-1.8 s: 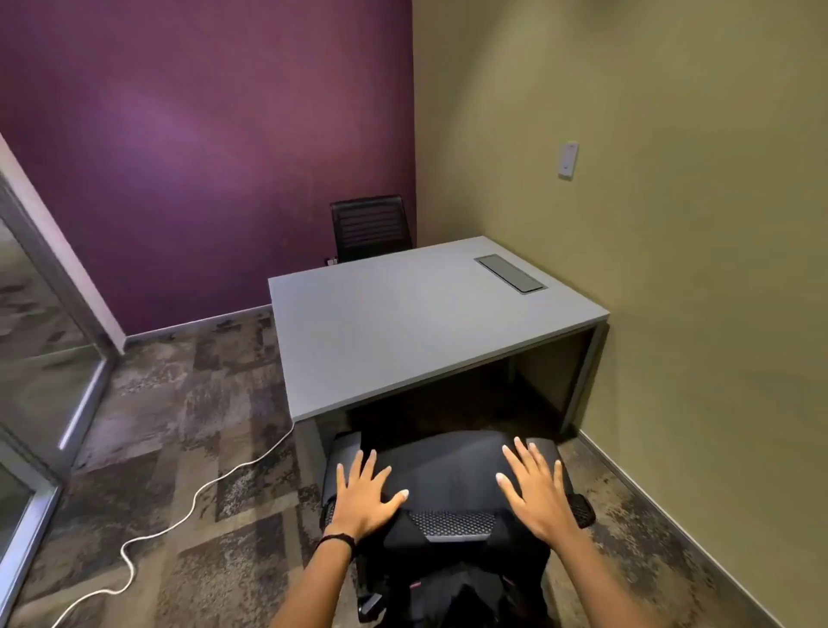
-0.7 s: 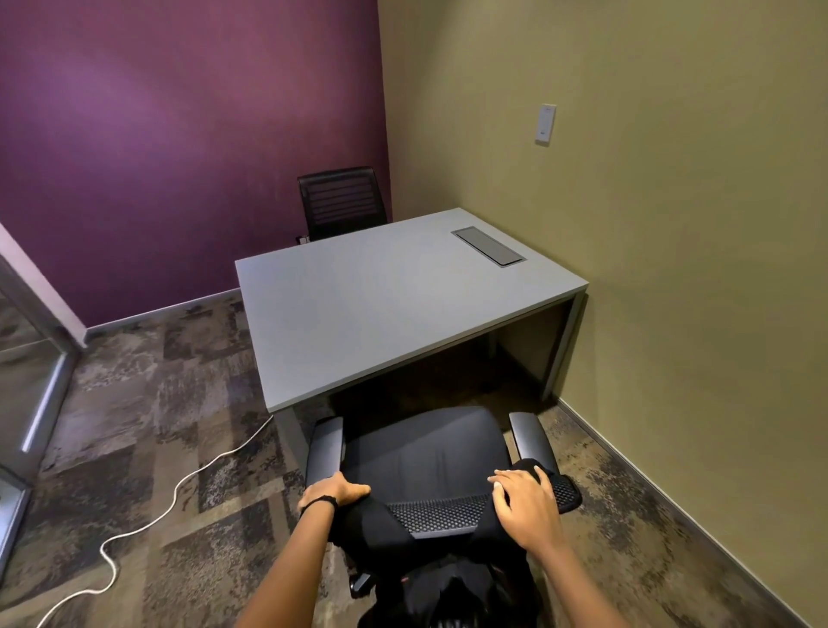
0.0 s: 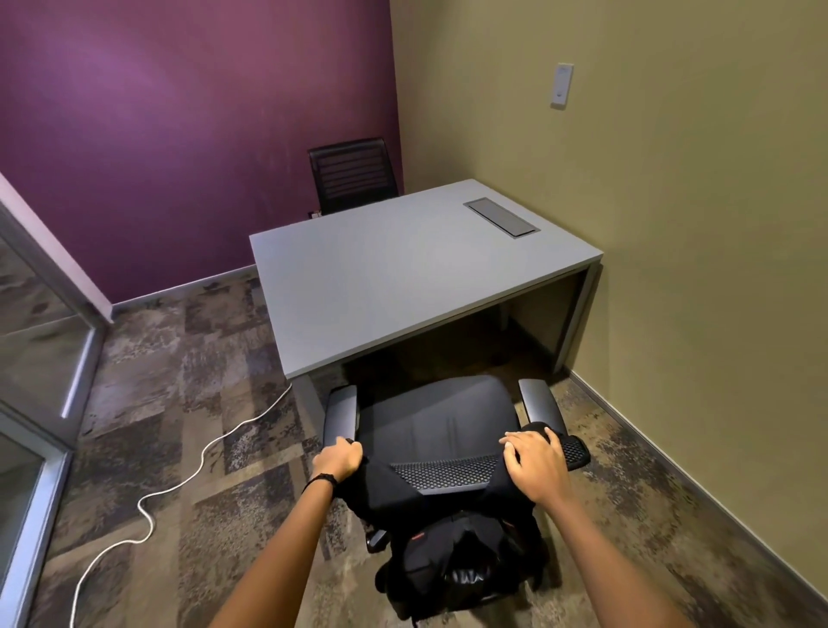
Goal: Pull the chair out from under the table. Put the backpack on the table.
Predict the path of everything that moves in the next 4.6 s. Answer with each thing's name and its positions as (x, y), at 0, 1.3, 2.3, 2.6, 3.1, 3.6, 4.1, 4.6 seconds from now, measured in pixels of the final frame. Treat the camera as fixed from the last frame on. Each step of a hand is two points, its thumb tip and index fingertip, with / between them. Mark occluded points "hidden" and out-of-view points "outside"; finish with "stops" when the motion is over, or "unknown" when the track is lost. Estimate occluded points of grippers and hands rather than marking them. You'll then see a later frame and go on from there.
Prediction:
black backpack: (458, 549) (486, 556) (490, 566) (496, 584) (594, 608) (725, 546) (754, 412) (725, 270)
left hand: (353, 445)/(342, 445) (390, 485)/(386, 487) (473, 541)/(475, 508) (502, 536)/(508, 525) (621, 535)/(622, 529) (750, 478)/(757, 481) (757, 342)/(759, 340) (707, 223)/(710, 219)
right hand: (508, 445)/(501, 443) (515, 433)/(514, 449) (507, 444)/(514, 432) (542, 437)/(542, 419) (637, 545)/(650, 491) (791, 538)/(770, 479) (799, 367)/(780, 347) (755, 225)/(749, 231)

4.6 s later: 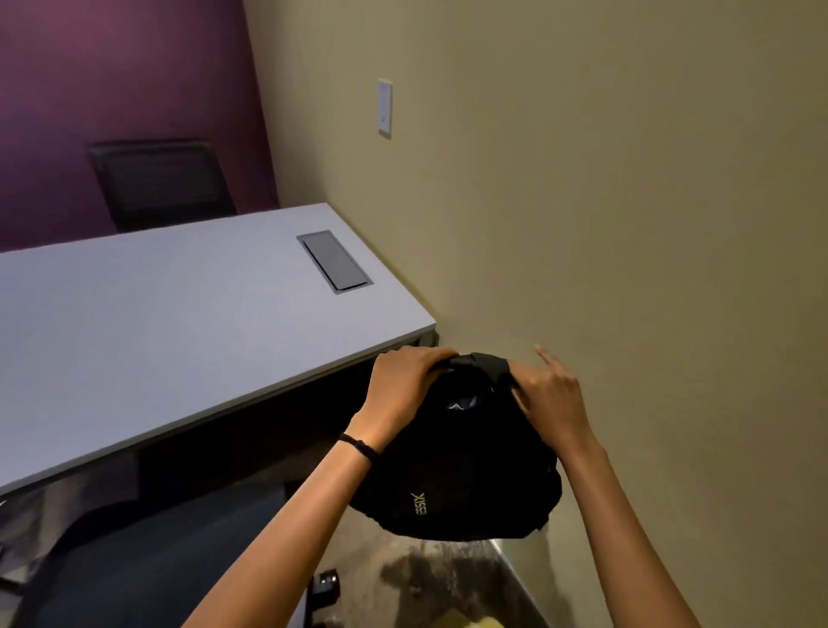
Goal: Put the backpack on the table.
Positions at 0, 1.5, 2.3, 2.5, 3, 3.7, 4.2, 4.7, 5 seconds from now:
black backpack: (459, 460) (337, 232) (334, 249) (333, 253) (336, 256) (361, 253) (375, 248) stops
left hand: (450, 367)/(458, 357) (303, 98)/(302, 91) (303, 167)/(303, 160) (285, 180)/(285, 176) (288, 216)/(273, 200) (335, 183)/(333, 183) (359, 186)/(344, 170) (394, 220)/(383, 204) (395, 222)/(386, 211)
right hand: (516, 377)/(514, 379) (350, 109)/(359, 121) (348, 173)/(341, 159) (339, 177)/(337, 155) (349, 177)/(341, 160) (381, 178)/(379, 167) (417, 195)/(407, 160) (398, 196)/(406, 171) (403, 195)/(411, 171)

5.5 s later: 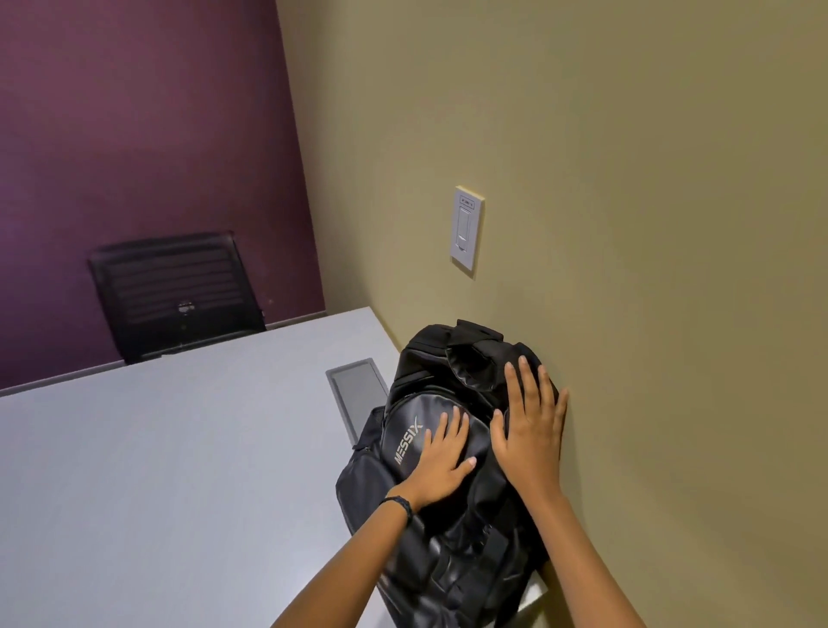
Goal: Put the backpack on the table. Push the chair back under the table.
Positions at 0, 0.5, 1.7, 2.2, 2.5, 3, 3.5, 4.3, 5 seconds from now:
black backpack: (450, 477) (450, 472) (463, 454) (452, 453) stops
left hand: (474, 452)/(463, 412) (529, 513)/(501, 460) outside unknown
right hand: (497, 412)/(511, 365) (501, 451)/(512, 394) (510, 596)/(514, 519) outside outside unknown

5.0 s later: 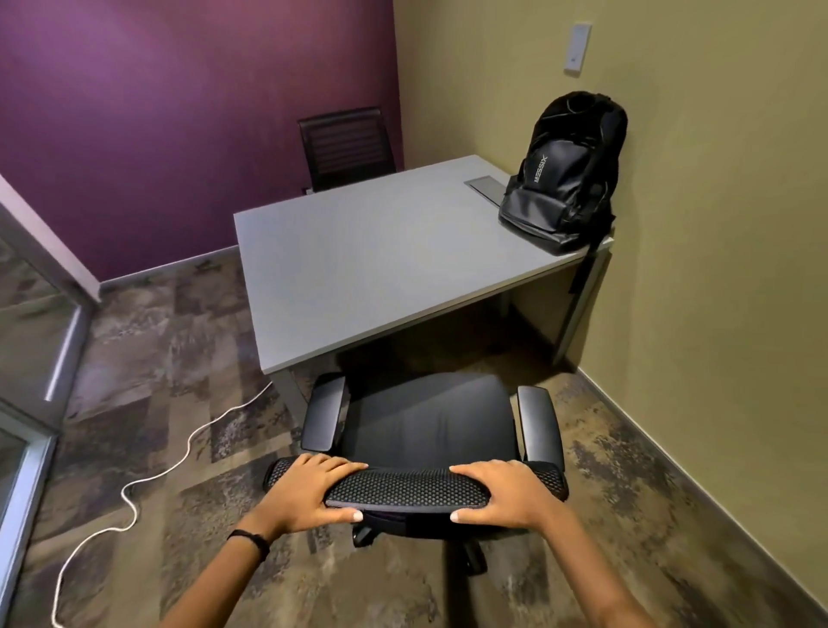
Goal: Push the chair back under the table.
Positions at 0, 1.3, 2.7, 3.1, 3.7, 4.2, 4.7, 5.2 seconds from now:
black mesh office chair with armrests: (424, 456) (430, 451) (461, 474) (466, 460) (484, 437) (491, 425) (489, 421) (486, 416)
left hand: (362, 510)/(366, 461) (383, 497)/(378, 450) (448, 537)/(428, 484) (452, 515)/(435, 462) (500, 471)/(472, 429) (519, 443)/(494, 417) (502, 411)/(495, 426) (502, 400)/(487, 400)
right hand: (449, 509)/(448, 463) (463, 492)/(467, 449) (528, 525)/(541, 482) (528, 504)/(544, 470) (565, 451)/(575, 427) (587, 423)/(578, 399) (598, 393)/(593, 395) (586, 368)/(579, 372)

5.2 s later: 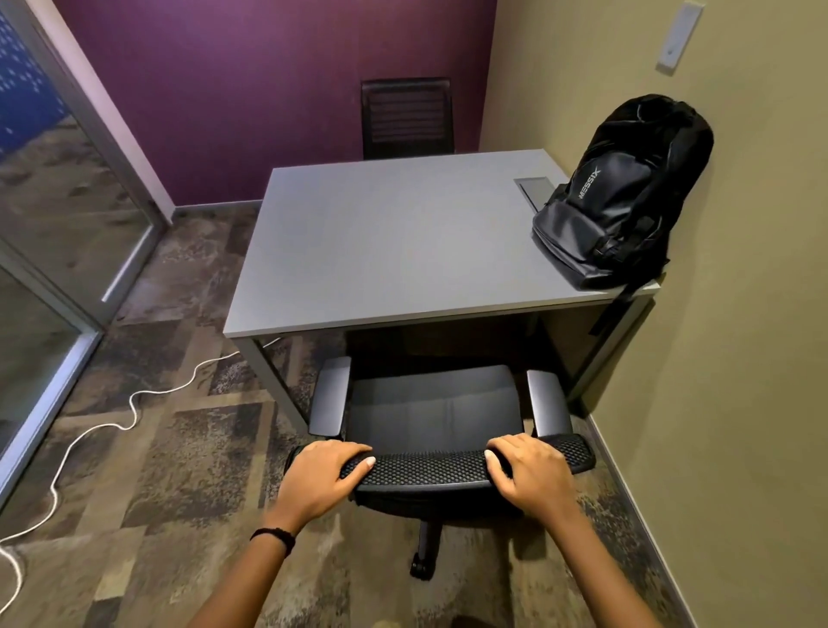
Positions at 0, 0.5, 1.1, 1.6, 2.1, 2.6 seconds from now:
black mesh office chair with armrests: (437, 443) (440, 391) (440, 348) (434, 318) (431, 308) (432, 309)
left hand: (371, 456)/(373, 445) (388, 395)/(386, 392) (397, 339)/(393, 345) (395, 301)/(391, 309) (394, 296)/(392, 297) (398, 294)/(397, 297)
right hand: (489, 451)/(490, 450) (489, 385)/(490, 389) (485, 330)/(485, 336) (476, 297)/(476, 304) (474, 286)/(473, 292) (462, 282)/(469, 292)

